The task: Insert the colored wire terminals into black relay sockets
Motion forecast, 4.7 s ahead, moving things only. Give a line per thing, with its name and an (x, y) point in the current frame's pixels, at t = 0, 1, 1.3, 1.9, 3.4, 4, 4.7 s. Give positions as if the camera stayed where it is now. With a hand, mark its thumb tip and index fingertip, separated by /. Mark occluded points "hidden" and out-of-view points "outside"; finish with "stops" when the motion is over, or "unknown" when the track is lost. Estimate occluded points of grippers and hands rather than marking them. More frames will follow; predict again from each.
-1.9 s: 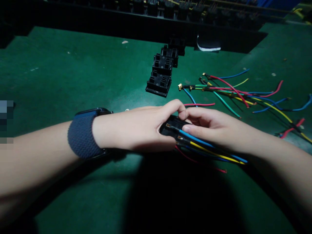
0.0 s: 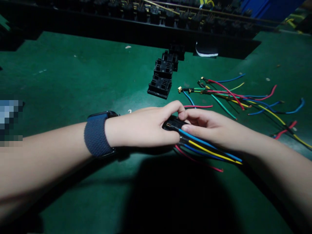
black relay socket with colored wires: (175, 129) (170, 123) (171, 126) (172, 132) (166, 137) (166, 133) (114, 56)
left hand: (180, 136)/(183, 121) (180, 140)/(182, 122) (178, 133)/(174, 121) (174, 125)/(164, 123) (186, 146)/(184, 122) (174, 133)/(173, 128) (120, 59)/(125, 60)
right hand: (179, 130)/(179, 129) (180, 130)/(174, 128) (182, 119)/(177, 124) (186, 154)/(194, 142) (176, 145)/(170, 142) (178, 152)/(174, 147) (180, 140)/(186, 149)

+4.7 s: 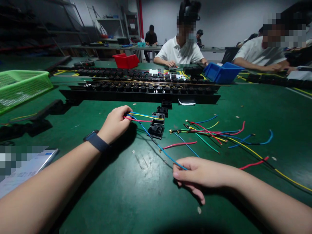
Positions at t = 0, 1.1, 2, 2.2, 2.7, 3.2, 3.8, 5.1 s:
black relay socket with colored wires: (128, 120) (128, 122) (158, 153) (158, 158) (156, 160) (160, 159) (161, 152) (166, 154)
left hand: (130, 117)/(133, 116) (133, 121)/(131, 118) (165, 153)/(160, 153) (169, 158)/(172, 150) (169, 160)/(171, 149) (159, 135)/(163, 138) (162, 139)/(169, 142) (171, 159)/(175, 143)
right hand: (170, 175)/(179, 184) (179, 142)/(181, 160) (177, 150)/(168, 155) (175, 155)/(175, 172) (171, 171)/(162, 149) (190, 136)/(182, 141) (189, 135)/(176, 140) (172, 161)/(178, 170)

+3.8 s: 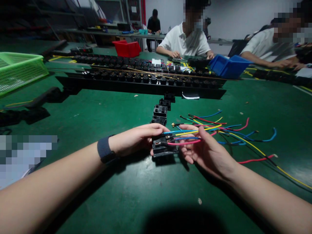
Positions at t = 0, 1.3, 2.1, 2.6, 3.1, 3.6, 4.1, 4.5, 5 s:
black relay socket with colored wires: (164, 144) (170, 146) (174, 149) (174, 147) (173, 147) (174, 150) (173, 149) (173, 148) (185, 118)
left hand: (166, 131)/(172, 135) (175, 152)/(179, 136) (174, 158)/(182, 140) (173, 161)/(182, 137) (174, 160)/(181, 139) (176, 162)/(185, 142) (173, 159)/(181, 140) (175, 156)/(178, 141) (162, 125)/(164, 120)
right hand: (195, 129)/(180, 133) (175, 154)/(180, 162) (177, 160)/(177, 148) (179, 153)/(179, 148) (178, 155)/(177, 149) (175, 163)/(173, 148) (176, 162)/(171, 148) (177, 160)/(172, 145) (208, 128)/(212, 134)

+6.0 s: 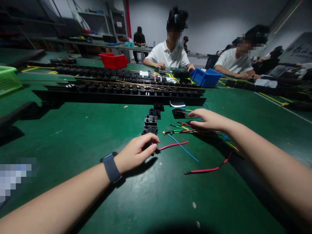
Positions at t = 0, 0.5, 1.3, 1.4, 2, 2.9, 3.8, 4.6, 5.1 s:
empty black relay socket: (150, 131) (150, 131) (150, 134) (151, 134) (150, 135) (159, 164) stops
short red wire: (173, 144) (173, 144) (173, 144) (173, 144) (172, 137) (170, 146) (171, 144) (171, 151) (171, 151)
bundle of colored wires: (196, 131) (201, 149) (192, 136) (192, 134) (189, 131) (195, 134) (194, 135) (186, 137) (178, 140)
short red wire: hidden hidden hidden hidden hidden hidden (181, 128) (176, 132) (172, 136)
left hand: (156, 146)/(159, 145) (156, 143)/(159, 140) (143, 136)/(147, 128) (145, 137)/(148, 127) (149, 138)/(147, 130) (156, 147)/(154, 142) (154, 145)/(154, 144) (153, 143)/(154, 138) (149, 139)/(151, 134)
right hand: (190, 123)/(187, 117) (210, 175)/(196, 144) (179, 148)/(172, 141) (182, 145)/(176, 142) (185, 139)/(182, 138) (183, 151)/(183, 153) (187, 141)/(183, 137) (183, 140)/(179, 135) (183, 145)/(174, 141)

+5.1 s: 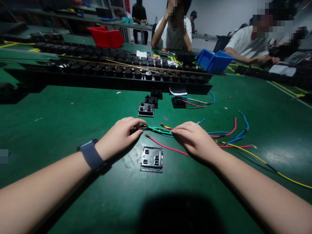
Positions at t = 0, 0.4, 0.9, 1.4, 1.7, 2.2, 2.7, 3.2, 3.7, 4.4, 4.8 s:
bundle of colored wires: (176, 132) (175, 133) (175, 132) (175, 134) (175, 134) (175, 136) (172, 138) (172, 137) (172, 137) (173, 138) (170, 138)
short red wire: (170, 128) (170, 128) (171, 128) (175, 123) (176, 122) (180, 123) stops
left hand: (144, 131)/(146, 125) (141, 132)/(143, 131) (144, 130)/(143, 128) (143, 127)/(143, 124) (144, 132)/(150, 118) (147, 135)/(149, 127) (149, 138)/(149, 135) (148, 138)/(149, 135) (148, 138)/(149, 136) (148, 139)/(149, 136) (151, 145)/(160, 140)
right hand: (181, 138)/(171, 133) (181, 140)/(171, 135) (180, 135)/(177, 132) (186, 131)/(182, 129) (181, 132)/(181, 127) (178, 138)/(176, 136) (177, 141)/(178, 139) (177, 138)/(176, 136) (177, 140)/(170, 134) (187, 134)/(181, 128) (177, 149)/(163, 142)

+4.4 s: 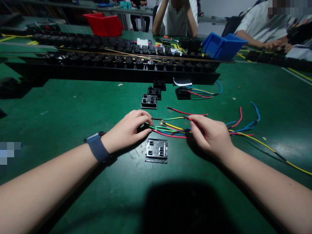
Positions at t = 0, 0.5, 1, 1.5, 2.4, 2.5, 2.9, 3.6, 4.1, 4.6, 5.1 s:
bundle of colored wires: (177, 130) (174, 130) (174, 130) (182, 128) (180, 128) (181, 129) (181, 129) (176, 128) (176, 128) (176, 128) (170, 128)
bunch of long red, blue and yellow wires: (238, 129) (238, 129) (238, 129) (243, 129) (256, 144) (261, 143) (269, 120) (205, 118) (208, 115) (213, 115) (204, 129)
left hand: (152, 131)/(152, 128) (155, 136)/(164, 131) (157, 140)/(165, 139) (156, 133)/(162, 128) (155, 133)/(161, 128) (155, 133)/(161, 128) (155, 130)/(159, 124) (153, 133)/(152, 127) (150, 121)/(147, 122) (144, 114)/(141, 119) (151, 124)/(155, 119)
right hand: (192, 126)/(186, 120) (181, 141)/(167, 133) (182, 138)/(171, 126) (256, 134)/(249, 129) (270, 151)/(259, 149) (275, 150)/(260, 145) (274, 132)/(253, 124) (210, 122)/(203, 118) (216, 118)/(207, 105) (237, 116)/(218, 109) (181, 133)/(181, 129)

